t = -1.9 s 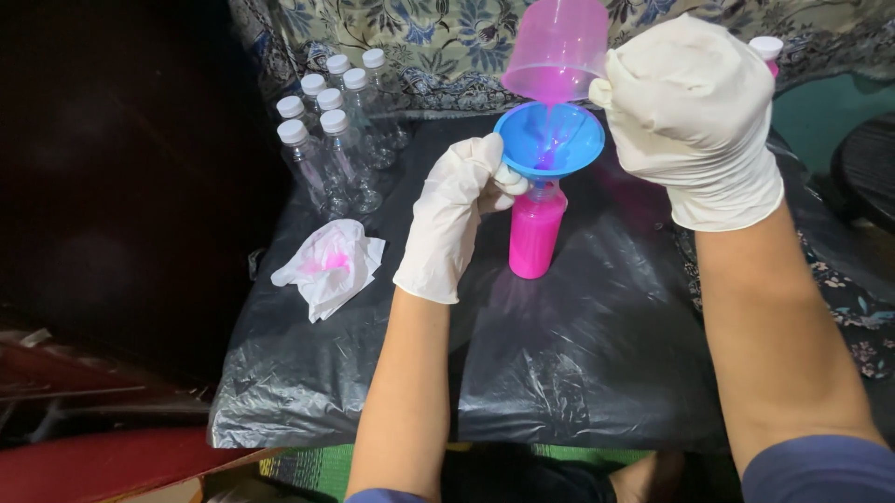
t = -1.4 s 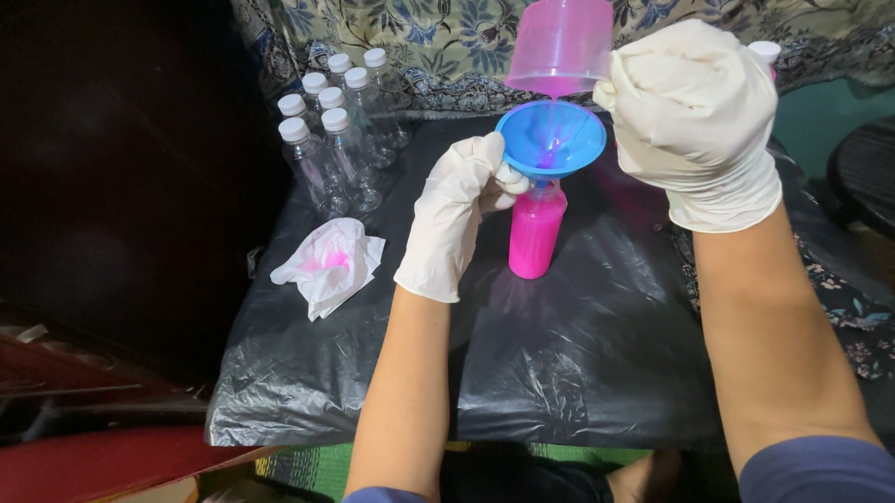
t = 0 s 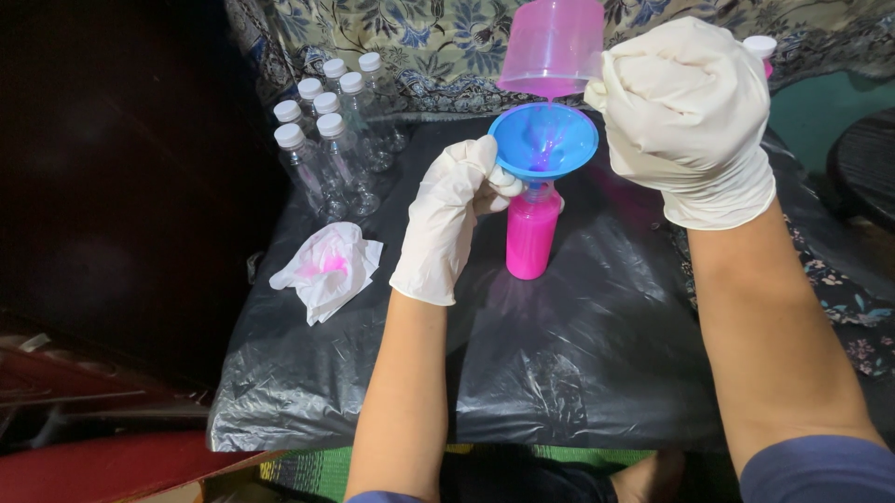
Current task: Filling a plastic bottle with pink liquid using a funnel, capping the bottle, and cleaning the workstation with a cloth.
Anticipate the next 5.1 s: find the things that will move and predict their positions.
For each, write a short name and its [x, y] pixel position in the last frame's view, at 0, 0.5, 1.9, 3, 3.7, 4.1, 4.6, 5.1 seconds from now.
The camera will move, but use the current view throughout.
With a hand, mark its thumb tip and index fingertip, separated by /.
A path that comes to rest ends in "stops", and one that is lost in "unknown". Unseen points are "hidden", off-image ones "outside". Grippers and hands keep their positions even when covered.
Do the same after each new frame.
left hand: [498, 156]/[495, 191] [513, 149]/[516, 166] [502, 164]/[497, 193] [501, 155]/[504, 188] [495, 150]/[504, 189] [494, 147]/[506, 187] [494, 143]/[508, 189] [498, 153]/[499, 191]
right hand: [610, 64]/[602, 71] [606, 59]/[597, 64] [619, 58]/[599, 65] [613, 43]/[614, 65] [616, 44]/[608, 60] [600, 49]/[606, 72] [591, 63]/[591, 66] [602, 58]/[602, 80]

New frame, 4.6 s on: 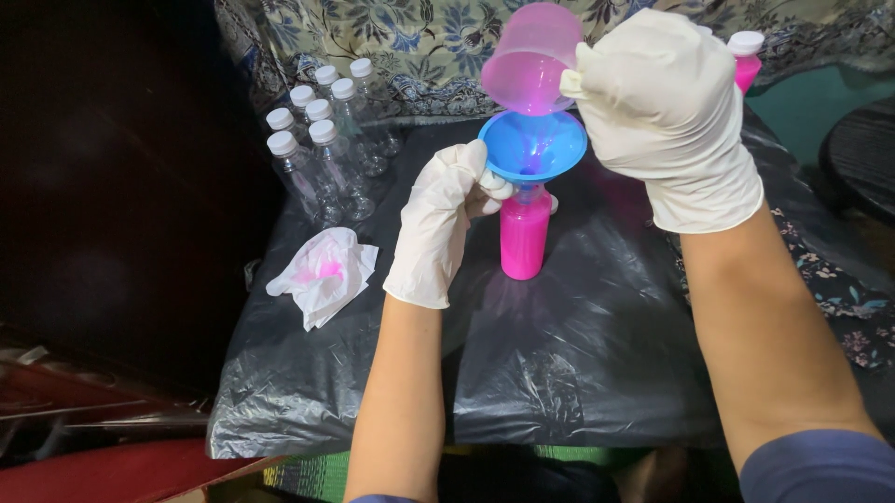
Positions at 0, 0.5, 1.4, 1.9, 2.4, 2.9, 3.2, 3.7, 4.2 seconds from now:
right hand: [571, 63]/[571, 66] [583, 57]/[584, 80] [580, 57]/[586, 70] [583, 52]/[591, 66] [582, 51]/[589, 70] [604, 64]/[601, 83] [593, 43]/[596, 62] stops

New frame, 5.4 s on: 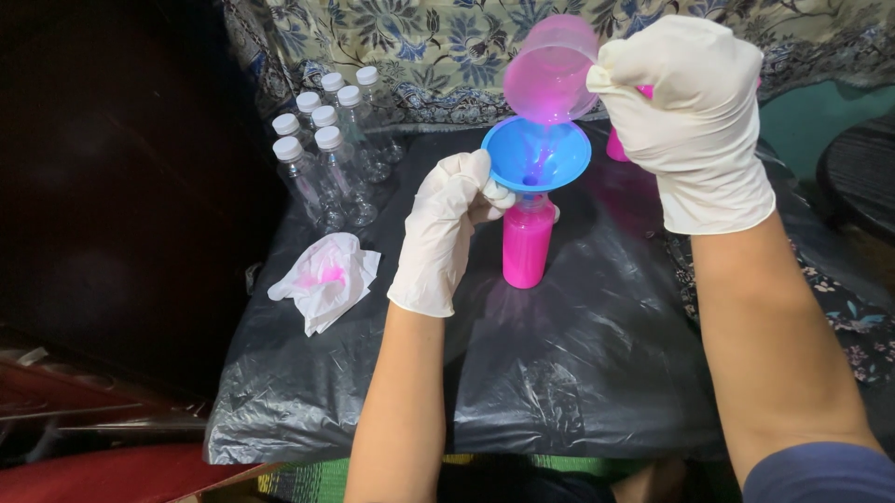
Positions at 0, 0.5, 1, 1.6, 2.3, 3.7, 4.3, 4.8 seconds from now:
clear plastic measuring cup: [552, 70] [552, 73] [551, 73] [556, 73] [567, 66] [558, 74] [558, 75] [574, 58]
left hand: [482, 165]/[494, 193] [484, 158]/[494, 199] [484, 170]/[495, 201] [485, 158]/[494, 198] [501, 170]/[500, 183] [487, 177]/[485, 206] [491, 177]/[488, 205] [486, 163]/[495, 201]
right hand: [596, 57]/[597, 78] [593, 64]/[596, 81] [590, 62]/[597, 84] [612, 54]/[610, 77] [623, 82]/[630, 88] [616, 82]/[615, 88] [605, 73]/[610, 72] [624, 30]/[626, 51]

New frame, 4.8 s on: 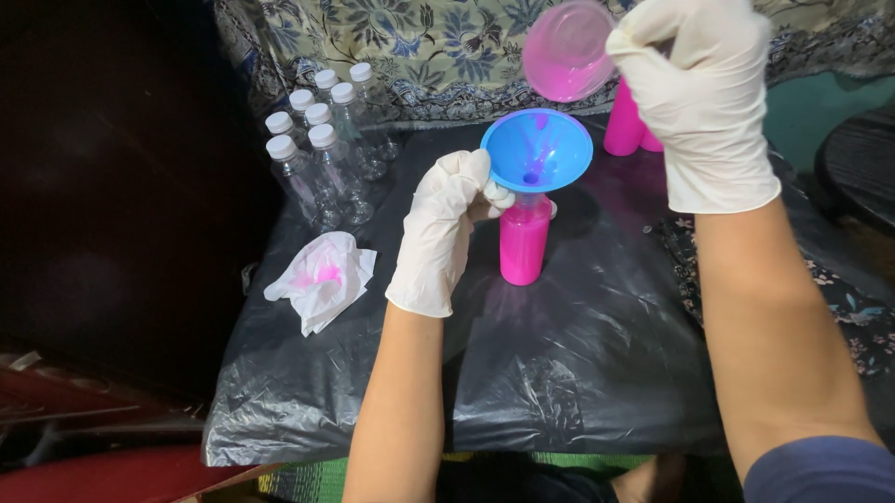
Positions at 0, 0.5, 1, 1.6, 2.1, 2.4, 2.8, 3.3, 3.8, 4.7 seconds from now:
clear plastic measuring cup: [569, 50] [584, 46] [578, 58] [574, 71] [584, 76] [589, 62] [587, 45] [584, 31] [580, 32] [570, 37]
left hand: [480, 158]/[490, 196] [482, 158]/[489, 201] [479, 170]/[481, 203] [483, 176]/[480, 204] [486, 180]/[479, 207] [479, 179]/[481, 204] [475, 177]/[482, 202] [474, 179]/[476, 204] [499, 166]/[503, 182] [481, 177]/[481, 201]
right hand: [620, 21]/[621, 43] [639, 60]/[680, 19] [633, 58]/[653, 62] [623, 68]/[644, 30] [632, 74]/[659, 54] [635, 59]/[659, 58] [657, 18]/[701, 53] [659, 23]/[645, 17] [653, 33]/[632, 34] [639, 41]/[632, 46]

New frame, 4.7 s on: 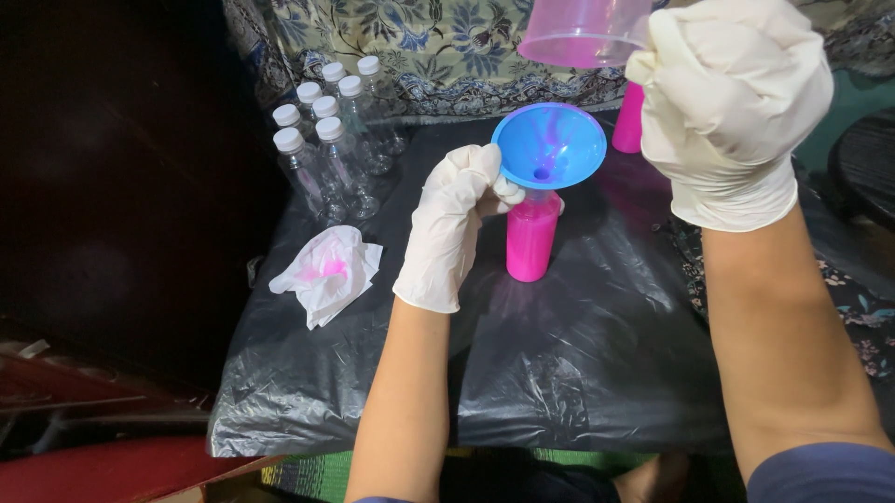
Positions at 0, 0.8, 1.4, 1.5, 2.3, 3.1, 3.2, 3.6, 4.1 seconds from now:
clear plastic measuring cup: [585, 29] [582, 37] [564, 83] [567, 83] [589, 78] [595, 89] [589, 92] [591, 96] [597, 102]
right hand: [655, 34]/[648, 38] [659, 17]/[656, 70] [617, 106]/[613, 92] [615, 107]/[614, 96] [649, 103]/[636, 94] [643, 123]/[637, 133] [633, 129]/[634, 128] [639, 129]/[638, 147] [649, 122]/[648, 151]

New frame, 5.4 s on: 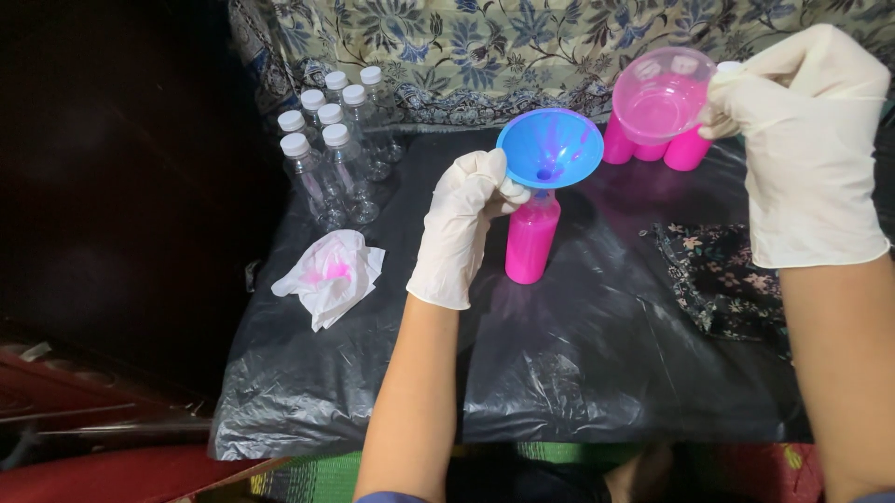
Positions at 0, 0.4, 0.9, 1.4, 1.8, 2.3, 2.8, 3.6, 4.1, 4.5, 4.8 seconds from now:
clear plastic measuring cup: [663, 95] [659, 90] [653, 90] [653, 124] [654, 127] [649, 126] [652, 126] [633, 106] [608, 83] [585, 81] [572, 74]
left hand: [501, 153]/[507, 196] [500, 155]/[505, 193] [506, 155]/[503, 199] [500, 178]/[506, 192] [500, 181]/[500, 195] [504, 180]/[504, 197] [509, 164]/[510, 194] [507, 180]/[511, 197] [506, 177]/[508, 195] [505, 189]/[510, 196] [510, 184]/[510, 197]
right hand: [717, 90]/[734, 88] [710, 81]/[730, 80] [702, 74]/[728, 77] [712, 118]/[726, 108] [710, 118]/[723, 106] [694, 109]/[721, 106] [695, 102]/[726, 103] [686, 81]/[698, 63] [657, 69]/[662, 71] [640, 70]/[626, 69] [631, 58]/[618, 67]

